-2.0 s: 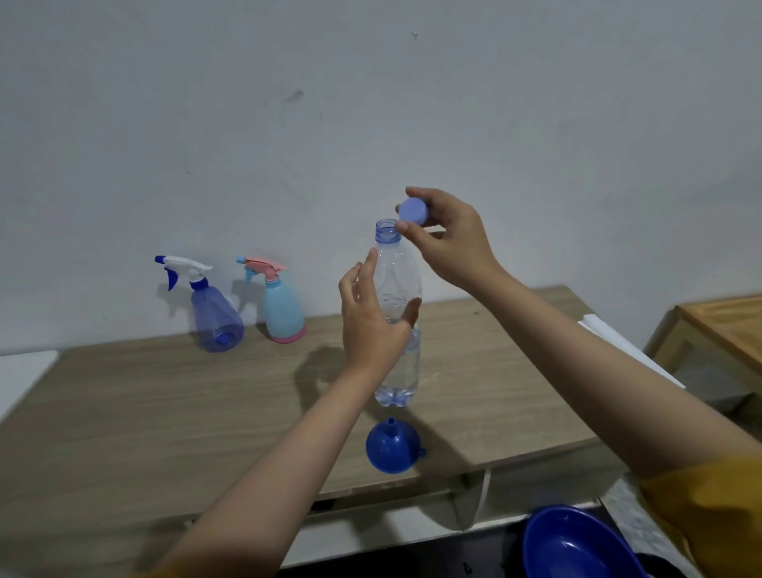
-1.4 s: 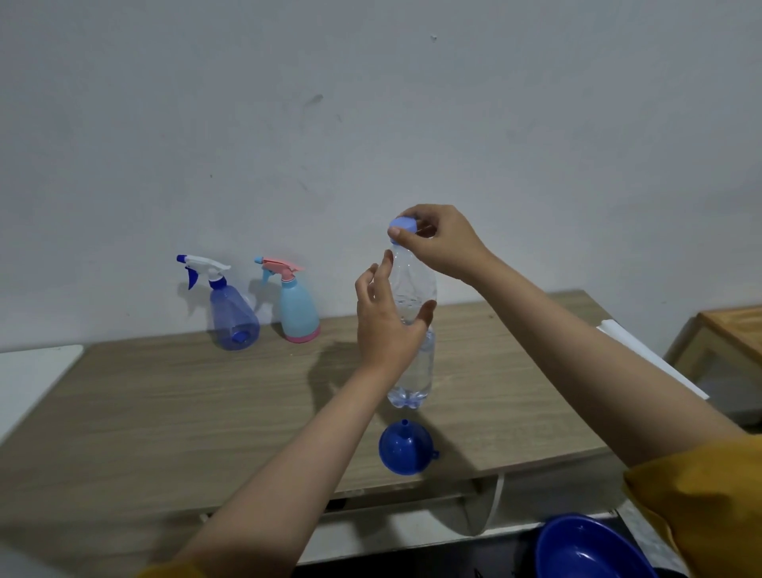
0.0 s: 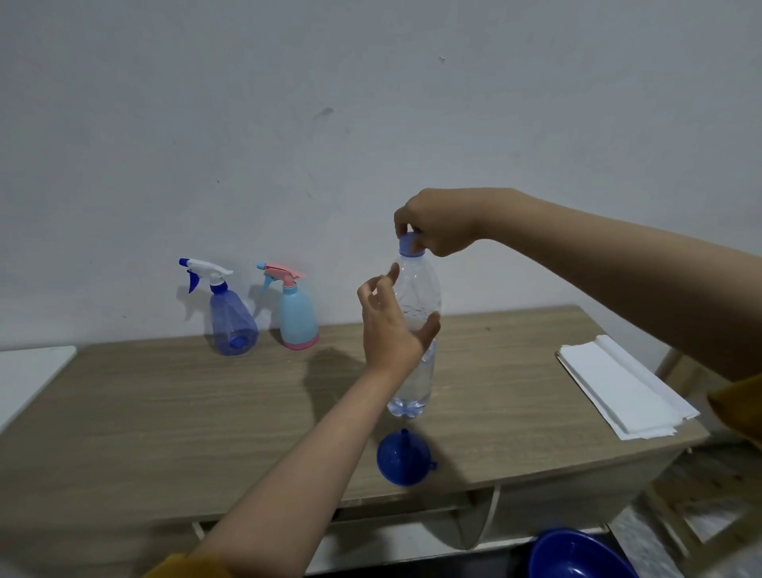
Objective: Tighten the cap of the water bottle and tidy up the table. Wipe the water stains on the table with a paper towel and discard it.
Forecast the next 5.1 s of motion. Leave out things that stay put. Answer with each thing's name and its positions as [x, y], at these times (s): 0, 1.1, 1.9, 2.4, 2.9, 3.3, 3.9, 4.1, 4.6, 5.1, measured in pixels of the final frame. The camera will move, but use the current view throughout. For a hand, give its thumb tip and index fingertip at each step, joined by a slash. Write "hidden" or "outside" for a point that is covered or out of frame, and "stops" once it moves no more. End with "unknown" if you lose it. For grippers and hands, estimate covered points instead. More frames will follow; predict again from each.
clear plastic water bottle: [416, 328] [409, 324] [410, 308] [430, 257] [425, 254] [425, 255] [427, 268] stops
light blue bottle cap: [411, 244] [411, 243] [414, 225] [436, 191] [427, 191] stops
blue plastic funnel: [404, 458] [409, 455] [371, 406] [361, 329] stops
white paper towel sheet: [627, 384] [627, 384] [627, 384] [627, 384] [627, 384] [627, 384] [627, 384] [696, 298] outside outside
left hand: [438, 312]/[394, 269] [428, 442]/[378, 391] [392, 417]/[360, 397] [375, 339]/[351, 320] [378, 337]/[352, 325] [385, 336]/[342, 314] [511, 355]/[518, 345] [580, 354]/[580, 338] [617, 339]/[613, 333] [621, 330]/[633, 323]
right hand: [416, 240]/[409, 240] [401, 289]/[429, 240] [395, 309]/[424, 256] [416, 259]/[442, 219] [410, 258]/[437, 220] [416, 268]/[441, 229] [591, 366]/[596, 352] [675, 386]/[685, 383] [699, 394]/[696, 391] [711, 369]/[705, 362]

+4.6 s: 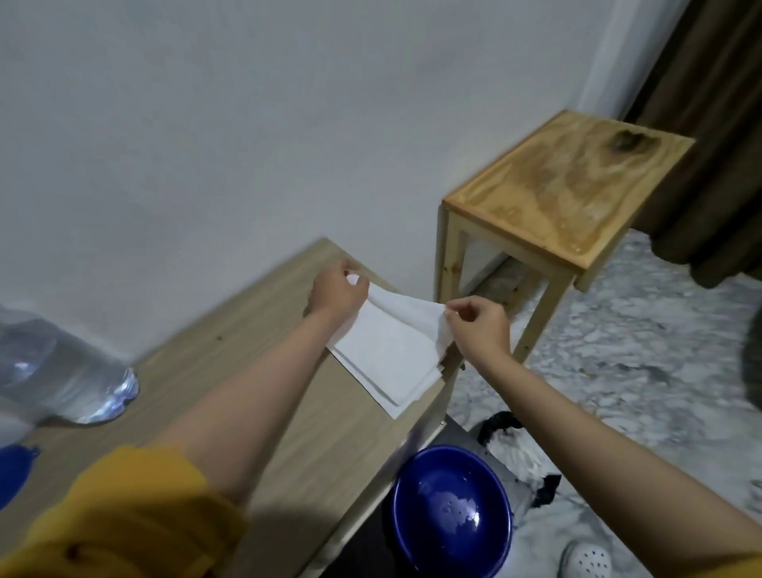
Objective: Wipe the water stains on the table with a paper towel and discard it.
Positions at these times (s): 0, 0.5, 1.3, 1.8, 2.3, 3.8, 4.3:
white paper towel sheet: [396, 334] [388, 321] [387, 306] [387, 310] [409, 316] [400, 313] [396, 300]
left hand: [362, 277]/[359, 268] [355, 274]/[363, 259] [309, 271]/[319, 251] [344, 300]/[332, 255] [374, 305]/[349, 256] [407, 310]/[406, 242] [398, 272]/[393, 268]
right hand: [450, 308]/[448, 304] [447, 288]/[439, 281] [428, 303]/[444, 264] [449, 310]/[443, 316] [459, 315]/[450, 329] [472, 263]/[473, 285] [468, 236]/[467, 247]

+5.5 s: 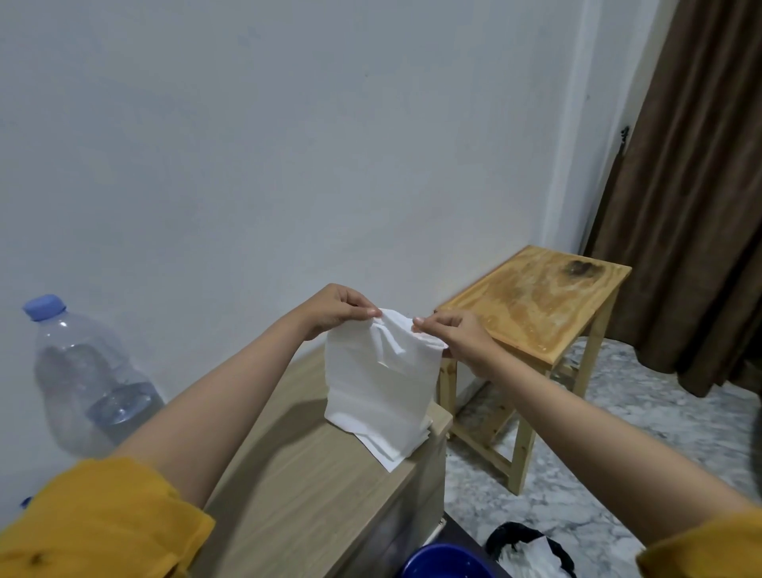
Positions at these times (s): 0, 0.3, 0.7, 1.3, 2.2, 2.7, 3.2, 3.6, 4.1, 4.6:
white paper towel sheet: [381, 377] [381, 372] [375, 355] [381, 325] [208, 420] outside outside outside outside outside
left hand: [375, 316]/[378, 315] [365, 317]/[373, 314] [352, 284]/[362, 282] [356, 276]/[363, 273] [165, 404]/[159, 397] outside unknown
right hand: [411, 326]/[413, 333] [411, 328]/[412, 323] [411, 289]/[407, 285] [421, 288]/[411, 285] [233, 407]/[232, 392] outside unknown

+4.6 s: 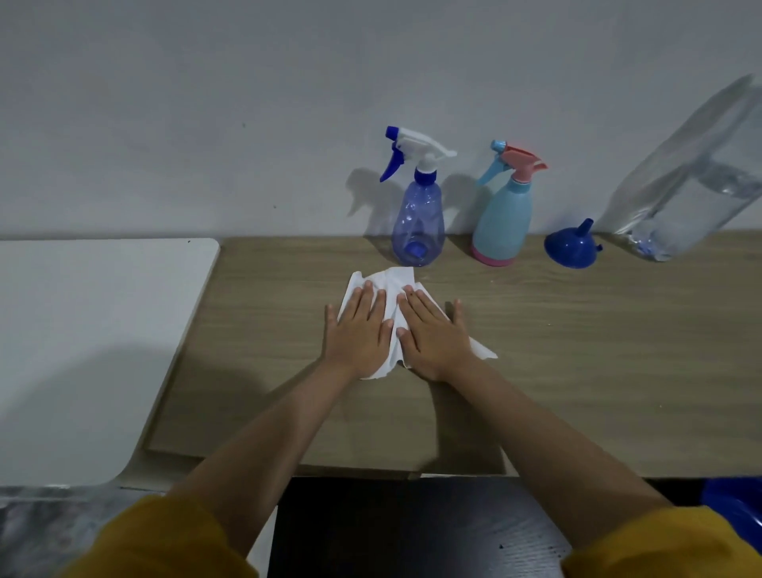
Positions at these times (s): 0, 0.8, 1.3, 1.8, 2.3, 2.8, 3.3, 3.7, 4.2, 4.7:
white paper towel sheet: [395, 322] [490, 317] [575, 358] [663, 395] outside outside outside outside outside outside
left hand: [386, 319]/[379, 289] [484, 312]/[477, 279] [566, 353]/[560, 317] [659, 390]/[648, 348] outside/[761, 354] outside outside outside outside outside
right hand: [401, 324]/[402, 290] [503, 320]/[504, 289] [589, 368]/[594, 332] [696, 410]/[682, 366] outside outside outside outside outside outside

